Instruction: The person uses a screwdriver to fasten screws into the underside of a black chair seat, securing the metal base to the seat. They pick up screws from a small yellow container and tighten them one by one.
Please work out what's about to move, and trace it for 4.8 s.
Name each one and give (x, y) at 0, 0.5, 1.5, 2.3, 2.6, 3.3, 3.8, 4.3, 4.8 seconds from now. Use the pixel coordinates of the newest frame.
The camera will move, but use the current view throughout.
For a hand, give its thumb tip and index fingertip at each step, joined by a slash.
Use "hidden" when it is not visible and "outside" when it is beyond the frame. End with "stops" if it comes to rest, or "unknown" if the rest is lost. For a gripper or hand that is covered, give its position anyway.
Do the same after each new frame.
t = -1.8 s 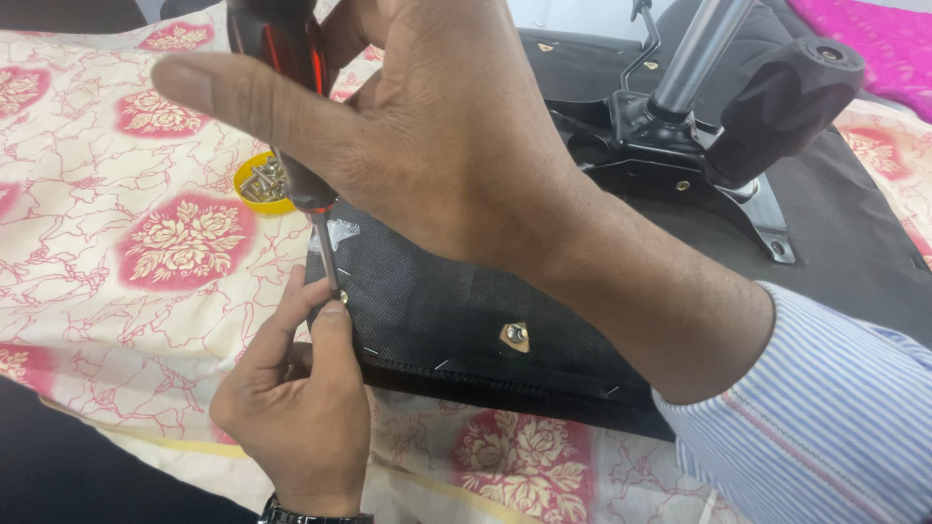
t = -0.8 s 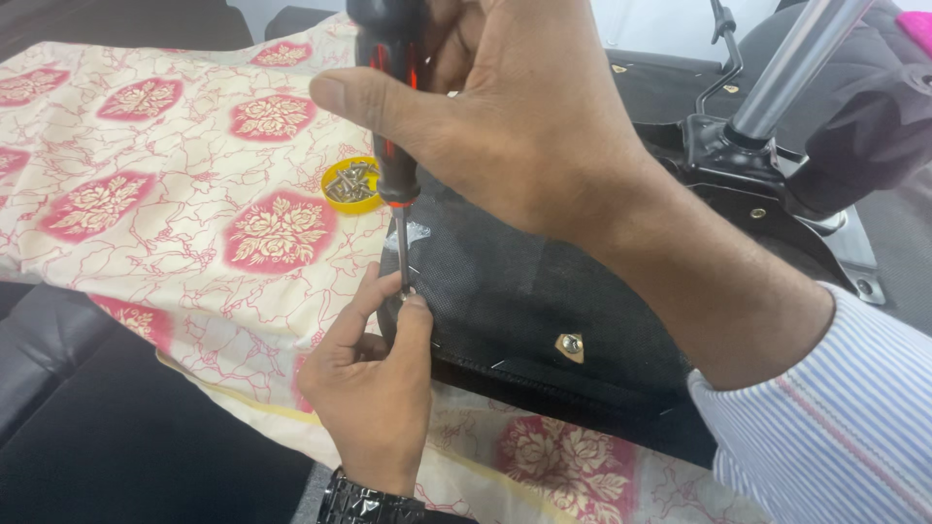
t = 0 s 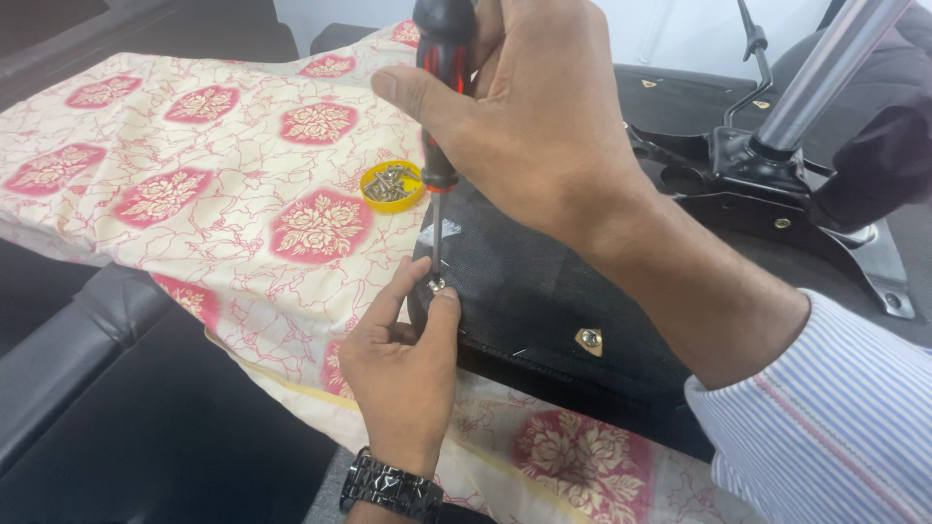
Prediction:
black and red screwdriver: (440, 153) (440, 160) (468, 125) (487, 112) (492, 117) (603, 135) (600, 231) (622, 229) (615, 253)
silver screw: (437, 285) (440, 283) (454, 270) (456, 264) (457, 268) hidden hidden (447, 279) (447, 279)
left hand: (447, 296)/(423, 262) (449, 300)/(428, 266) (454, 289)/(433, 256) (459, 285)/(441, 254) (457, 281)/(440, 255) (451, 278)/(442, 257) (453, 276)/(446, 258) (387, 246)/(385, 246) (393, 253)/(390, 242)
right hand: (378, 74)/(434, 55) (422, 96)/(433, 65) (437, 119)/(477, 26) (441, 109)/outside (447, 117)/outside (604, 41)/outside (565, 209)/(593, 162) (587, 204)/(608, 169) (585, 230)/(609, 179)

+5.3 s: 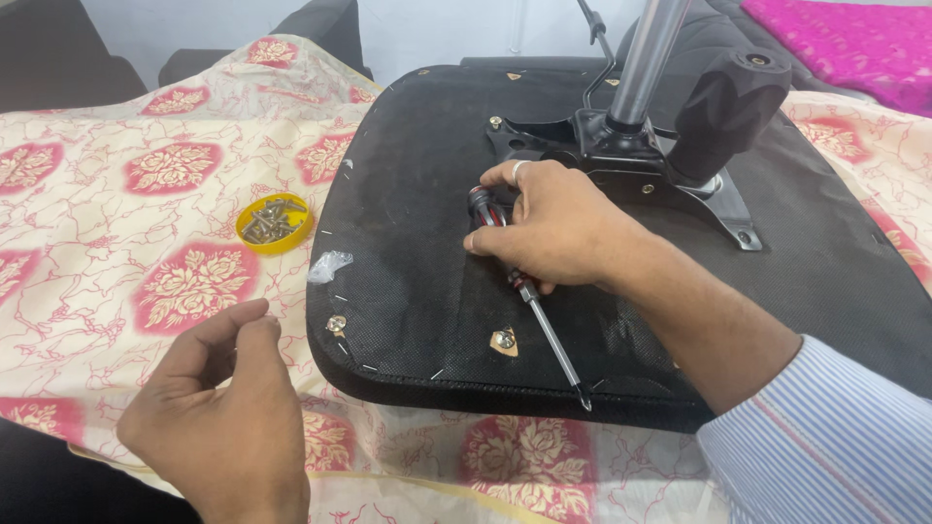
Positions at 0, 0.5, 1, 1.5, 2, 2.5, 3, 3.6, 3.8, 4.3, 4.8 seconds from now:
black and red screwdriver: (514, 274) (415, 216) (262, 235) (190, 301) (266, 280) (252, 268) (267, 258) (243, 286) stops
left hand: (261, 321)/(255, 305) (411, 260)/(421, 235) (256, 273)/(266, 267) (206, 314)/(190, 312) (266, 300)/(247, 271) (221, 297)/(221, 277) (249, 270)/(246, 250) (318, 231)/(284, 182) (321, 230)/(277, 190) (309, 224)/(242, 193) (225, 238)/(193, 216)
right hand: (475, 244)/(497, 185) (418, 135)/(447, 105) (408, 231)/(418, 213) (408, 237)/(415, 229) (413, 234)/(419, 225) (422, 230)/(426, 223) (427, 223)/(429, 220) (430, 228)/(431, 224) (431, 227)/(432, 222) (428, 229)/(430, 222) (546, 176)/(541, 170)

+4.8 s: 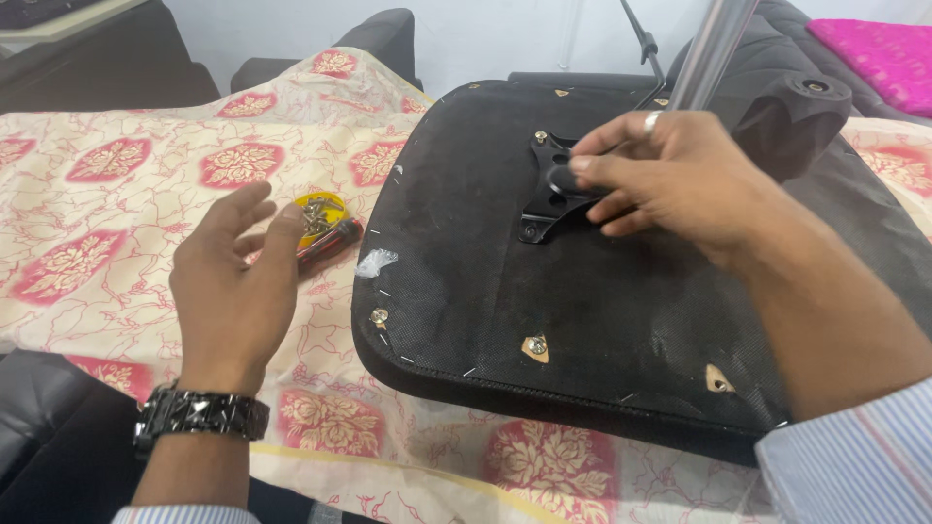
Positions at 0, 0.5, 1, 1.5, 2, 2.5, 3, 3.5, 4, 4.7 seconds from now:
black and red screwdriver: (306, 258) (306, 258) (306, 258) (306, 258) (306, 258) (306, 258) (306, 258) (306, 258) (306, 258) (353, 212)
silver screw: hidden hidden hidden hidden hidden hidden hidden (448, 185) (573, 174) (564, 211)
left hand: (292, 209)/(265, 190) (413, 301)/(374, 262) (265, 235)/(262, 218) (308, 215)/(298, 198) (324, 202)/(314, 194) (333, 204)/(303, 189) (300, 122)/(305, 135) (436, 168)/(445, 186) (336, 185)/(323, 193) (368, 206)/(366, 237)
right hand: (586, 169)/(582, 165) (705, 117)/(760, 80) (674, 186)/(673, 188) (669, 171)/(675, 177) (666, 171)/(674, 174) (670, 172)/(677, 175) (662, 170)/(670, 175) (459, 185)/(463, 145) (591, 183)/(567, 187) (585, 218)/(562, 223)

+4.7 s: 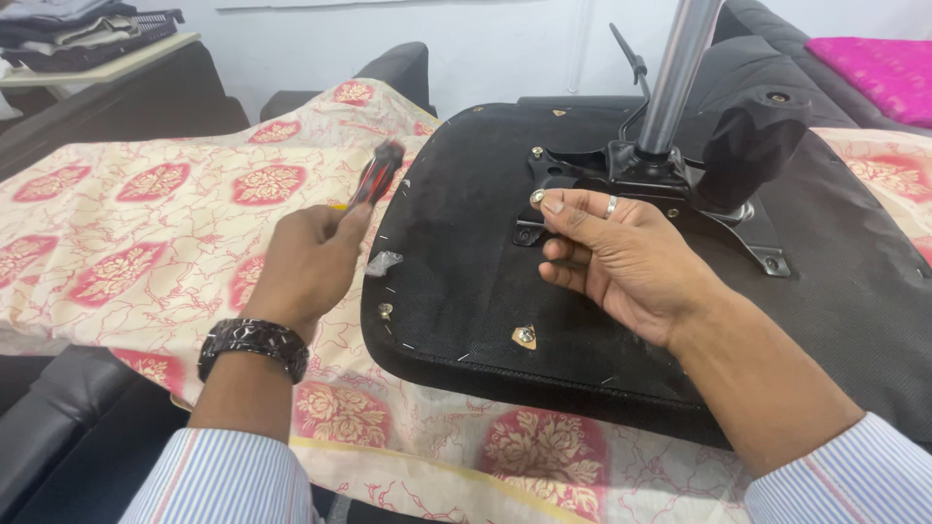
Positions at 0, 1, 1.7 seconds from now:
black and red screwdriver: (357, 207) (682, 222) (801, 187)
silver screw: (537, 198) (678, 251) (703, 335)
left hand: (370, 202)/(370, 233) (700, 268)/(668, 284) (709, 346)/(707, 323)
right hand: (554, 202)/(538, 209) (704, 142)/(708, 83) (866, 105)/(894, 83)

